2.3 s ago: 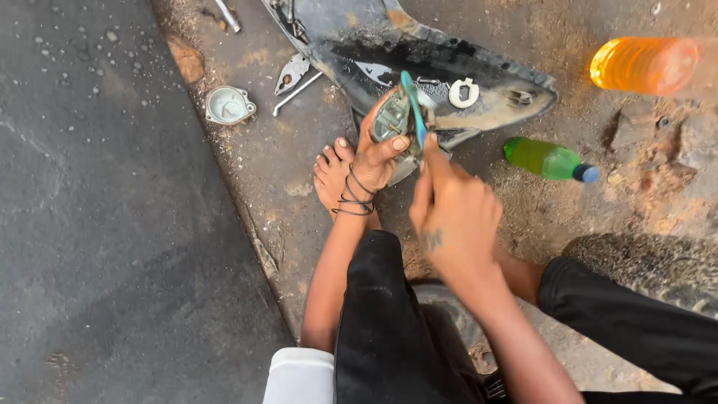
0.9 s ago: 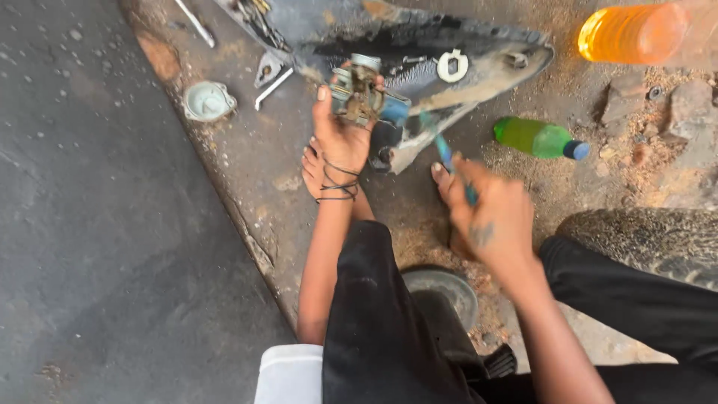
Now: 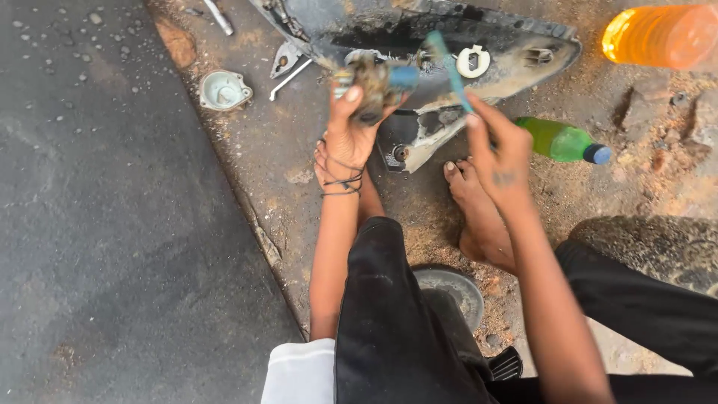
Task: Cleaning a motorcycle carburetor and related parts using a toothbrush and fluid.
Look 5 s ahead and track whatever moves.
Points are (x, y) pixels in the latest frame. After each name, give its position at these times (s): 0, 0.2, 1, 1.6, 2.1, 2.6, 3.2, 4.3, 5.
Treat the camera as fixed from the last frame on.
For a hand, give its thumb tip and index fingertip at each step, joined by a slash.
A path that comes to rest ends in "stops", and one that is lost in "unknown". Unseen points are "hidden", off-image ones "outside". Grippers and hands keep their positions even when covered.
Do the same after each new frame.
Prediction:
metal carburetor body: (369, 88) (374, 76) (380, 63) (386, 84) (361, 71) (348, 60) (348, 58) (357, 44) (348, 80)
teal and blue toothbrush: (457, 83) (422, 118) (392, 114) (394, 116) (450, 109) (408, 81) (372, 96) (365, 123) (366, 156)
left hand: (356, 92)/(367, 62) (332, 78)/(357, 57) (337, 52)/(360, 51) (346, 64)/(387, 66) (310, 56)/(355, 40) (307, 61)/(332, 41) (326, 55)/(336, 41) (331, 48)/(347, 45) (317, 94)/(340, 68)
right hand: (472, 117)/(472, 95) (436, 161)/(438, 128) (398, 158)/(402, 123) (395, 153)/(398, 123) (450, 152)/(457, 122) (427, 110)/(418, 86) (384, 147)/(387, 107) (383, 160)/(379, 128) (389, 187)/(380, 157)

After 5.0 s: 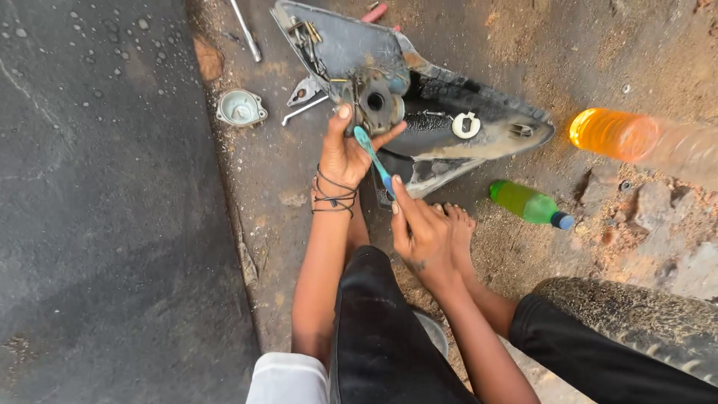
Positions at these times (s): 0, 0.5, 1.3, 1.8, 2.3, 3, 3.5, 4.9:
metal carburetor body: (375, 101) (383, 90) (376, 82) (349, 89) (354, 79) (368, 82) (344, 72) (368, 89)
teal and blue toothbrush: (383, 174) (378, 137) (406, 136) (413, 108) (431, 107) (383, 139) (368, 148) (395, 150)
left hand: (345, 109)/(367, 89) (345, 84)/(385, 84) (340, 74)/(371, 78) (321, 82)/(352, 82) (320, 75)/(358, 75) (334, 85)/(375, 98) (314, 84)/(354, 77) (336, 95)/(372, 94)
right hand: (399, 206)/(398, 176) (391, 182)/(395, 145) (421, 192)/(424, 148) (443, 145)/(423, 107) (453, 134)/(437, 103) (402, 188)/(399, 146) (376, 183)/(371, 150) (402, 167)/(392, 145)

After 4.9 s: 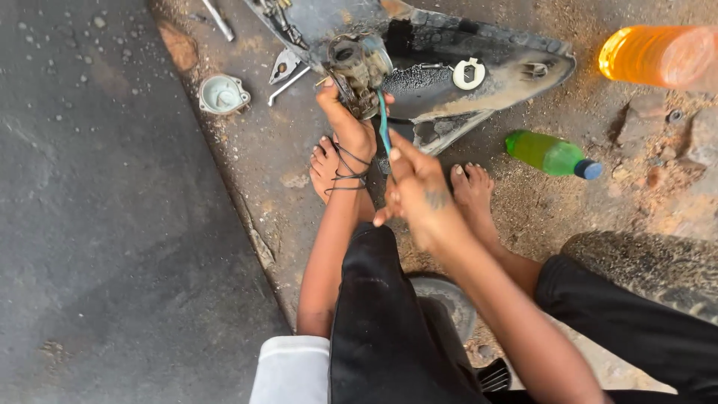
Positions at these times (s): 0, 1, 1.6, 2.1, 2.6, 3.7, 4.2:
metal carburetor body: (358, 73) (365, 72) (348, 79) (342, 85) (346, 86) (367, 96) (371, 100)
teal and blue toothbrush: (385, 135) (421, 104) (445, 107) (354, 137) (356, 120) (369, 124) (378, 131)
left hand: (325, 83)/(363, 78) (325, 82)/(355, 59) (304, 63)/(348, 48) (285, 68)/(324, 50) (305, 71)/(316, 55) (337, 77)/(342, 61) (343, 81)/(350, 60)
right hand: (392, 152)/(383, 130) (433, 127)/(431, 104) (454, 144)/(448, 122) (366, 177)/(370, 140) (366, 167)/(371, 127) (373, 170)/(380, 129) (382, 169)/(395, 188)

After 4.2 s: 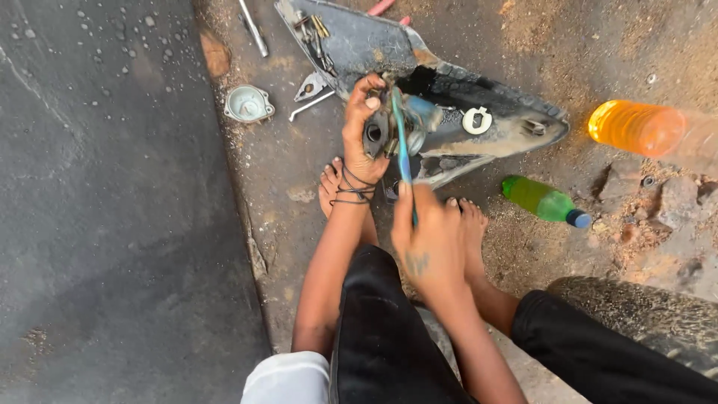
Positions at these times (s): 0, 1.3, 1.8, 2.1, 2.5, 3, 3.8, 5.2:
metal carburetor body: (395, 123) (396, 138) (377, 103) (358, 98) (349, 120) (350, 158) (342, 156) (321, 179)
teal and blue toothbrush: (403, 153) (450, 163) (474, 144) (441, 134) (445, 133) (423, 130) (405, 116) (410, 150)
left hand: (372, 102)/(380, 84) (383, 101)/(393, 99) (337, 78)/(368, 66) (325, 99)/(351, 72) (314, 112)/(347, 77) (314, 147)/(369, 111) (307, 153)/(341, 115) (283, 179)/(325, 126)
right hand: (402, 188)/(410, 208) (451, 192)/(452, 182) (475, 167)/(471, 173) (444, 156)/(447, 152) (449, 155)/(454, 154) (419, 136)/(425, 118) (415, 123)/(408, 101) (383, 166)/(375, 156)

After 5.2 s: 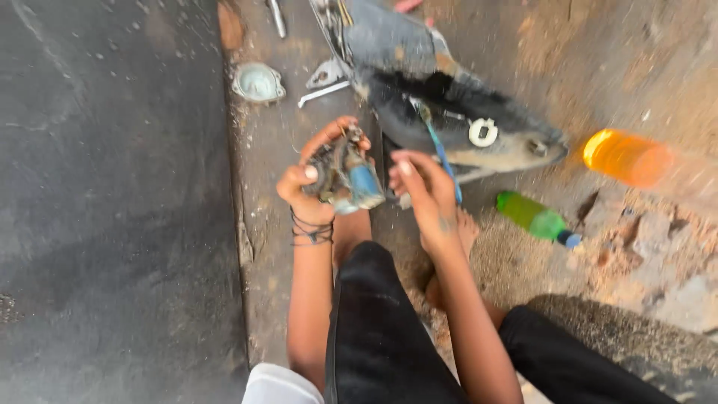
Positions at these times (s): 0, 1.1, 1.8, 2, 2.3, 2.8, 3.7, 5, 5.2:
metal carburetor body: (344, 174) (401, 171) (409, 170) (421, 172) (432, 169) (391, 175) (277, 165) (396, 119) (405, 122)
teal and blue toothbrush: (440, 150) (440, 150) (440, 150) (440, 150) (440, 150) (440, 150) (437, 139) (406, 156) (410, 153)
left hand: (308, 170)/(352, 122) (382, 187)/(394, 129) (396, 182)/(394, 124) (396, 181)/(397, 118) (395, 157)/(413, 143) (377, 163)/(400, 150) (257, 154)/(268, 138) (369, 92)/(390, 94) (378, 93)/(393, 88)
right hand: (403, 167)/(395, 157) (400, 202)/(426, 160) (411, 198)/(434, 157) (416, 194)/(448, 156) (429, 197)/(443, 173) (470, 194)/(490, 175) (453, 161)/(448, 138) (409, 201)/(418, 164) (432, 189)/(430, 153)

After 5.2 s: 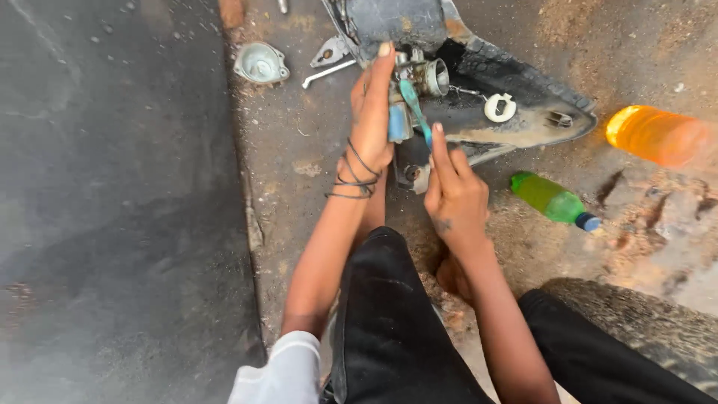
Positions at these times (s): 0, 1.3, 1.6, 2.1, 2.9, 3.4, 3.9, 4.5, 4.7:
metal carburetor body: (411, 92) (381, 69) (403, 86) (407, 86) (408, 86) (421, 97) (414, 103) (411, 104) (404, 93)
teal and blue toothbrush: (423, 123) (457, 136) (430, 120) (426, 95) (434, 123) (449, 119) (453, 114) (450, 116) (437, 137)
left hand: (382, 58)/(397, 53) (339, 38)/(363, 35) (372, 49)/(391, 34) (377, 47)/(396, 44) (381, 51)/(394, 52) (400, 58)/(410, 74) (390, 66)/(402, 68) (384, 70)/(393, 66) (378, 57)/(390, 58)
right hand: (439, 165)/(438, 125) (454, 164)/(464, 137) (440, 160)/(447, 133) (438, 138)/(445, 110) (434, 153)/(443, 131) (445, 151)/(453, 125) (439, 146)/(446, 120) (435, 152)/(443, 128) (430, 172)/(435, 145)

